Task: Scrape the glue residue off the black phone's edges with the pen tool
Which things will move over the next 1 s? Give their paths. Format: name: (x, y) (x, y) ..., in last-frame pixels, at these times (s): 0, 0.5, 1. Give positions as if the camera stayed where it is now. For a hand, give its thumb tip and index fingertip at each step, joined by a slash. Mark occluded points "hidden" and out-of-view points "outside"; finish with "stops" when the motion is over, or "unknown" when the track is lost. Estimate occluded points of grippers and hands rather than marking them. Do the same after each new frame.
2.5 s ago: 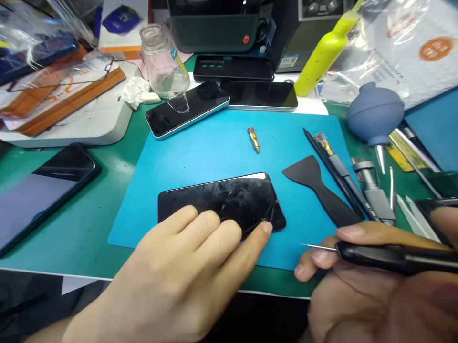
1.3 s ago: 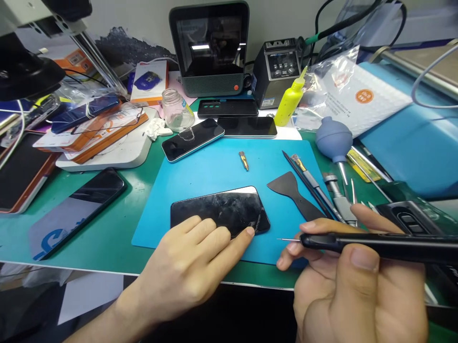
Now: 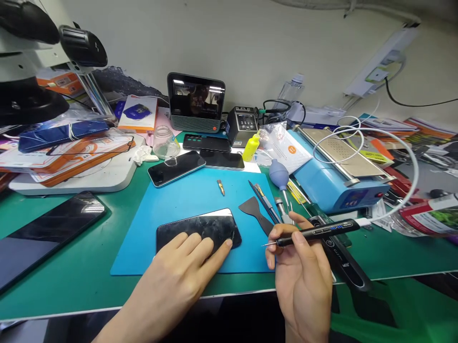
black electric pen tool: (316, 232) (319, 238) (322, 244)
right hand: (291, 228)/(288, 216) (315, 233)/(287, 223) (317, 235)/(294, 235)

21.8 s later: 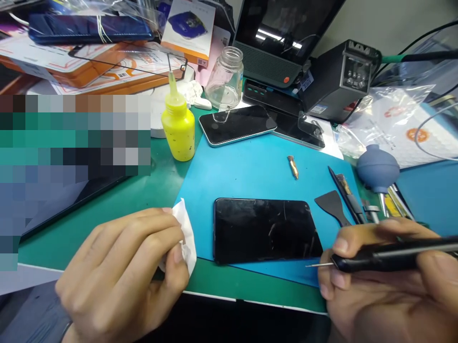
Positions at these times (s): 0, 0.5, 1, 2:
black electric pen tool: (404, 256) (393, 264) (396, 267) (409, 280)
left hand: (167, 241)/(182, 242) (156, 247)/(177, 242) (165, 244)/(182, 241) (175, 242)/(186, 245)
right hand: (422, 244)/(369, 229) (440, 270)/(366, 234) (425, 255)/(373, 237) (446, 277)/(370, 233)

